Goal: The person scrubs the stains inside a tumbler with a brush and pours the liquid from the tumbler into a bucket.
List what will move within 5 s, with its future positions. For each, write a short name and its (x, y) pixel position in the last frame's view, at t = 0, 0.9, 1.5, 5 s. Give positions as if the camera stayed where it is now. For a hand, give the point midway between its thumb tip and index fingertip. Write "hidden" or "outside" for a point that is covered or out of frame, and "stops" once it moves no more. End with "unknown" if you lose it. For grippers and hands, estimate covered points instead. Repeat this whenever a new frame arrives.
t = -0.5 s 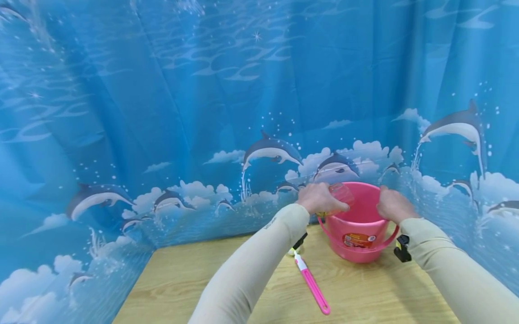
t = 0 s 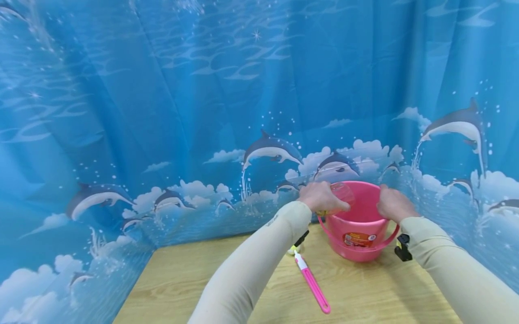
clear yellowish glass tumbler: (335, 199) (337, 198) (337, 199) (265, 275)
left hand: (341, 205) (342, 209) (342, 209) (265, 274)

